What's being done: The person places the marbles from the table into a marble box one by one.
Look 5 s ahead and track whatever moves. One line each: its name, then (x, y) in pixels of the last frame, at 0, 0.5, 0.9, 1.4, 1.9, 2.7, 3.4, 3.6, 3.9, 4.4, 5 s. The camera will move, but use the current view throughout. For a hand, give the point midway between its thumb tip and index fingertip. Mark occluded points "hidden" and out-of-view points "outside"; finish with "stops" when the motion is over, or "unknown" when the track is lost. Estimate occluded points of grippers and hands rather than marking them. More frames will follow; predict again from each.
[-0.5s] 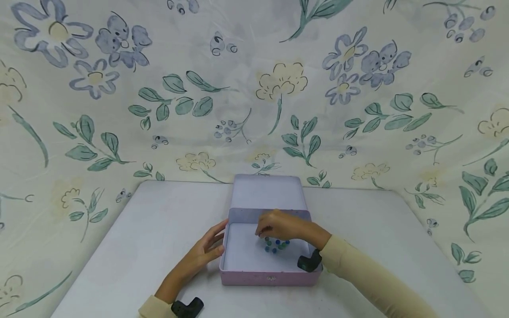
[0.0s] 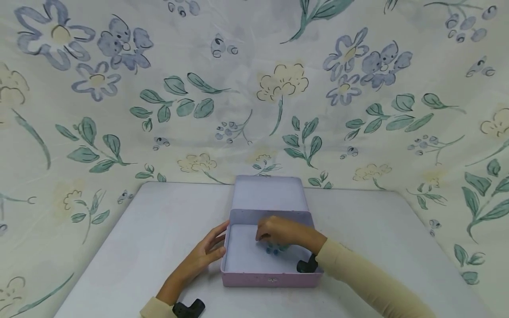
light green glass marble: (330, 271) (330, 271) (330, 271) (330, 271) (330, 271) (330, 271) (330, 270) (330, 270) (330, 271) (330, 269) (335, 257)
right hand: (246, 240) (247, 244) (246, 239) (254, 225) (286, 224) (309, 248) (313, 266) (314, 269) (313, 270) (314, 266) (318, 254)

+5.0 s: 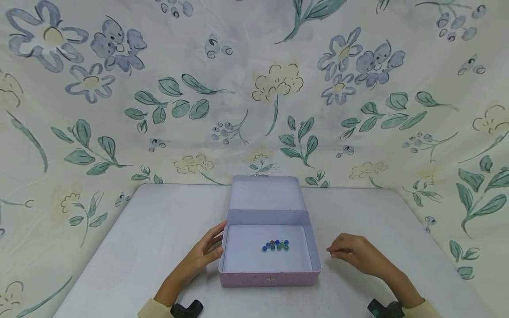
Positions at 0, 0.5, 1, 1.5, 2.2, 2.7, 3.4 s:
light green glass marble: (332, 255) (323, 240) (307, 233) (290, 230) (265, 232) (259, 234) hidden
right hand: (315, 253) (308, 238) (292, 233) (274, 230) (251, 231) (247, 234) (247, 241)

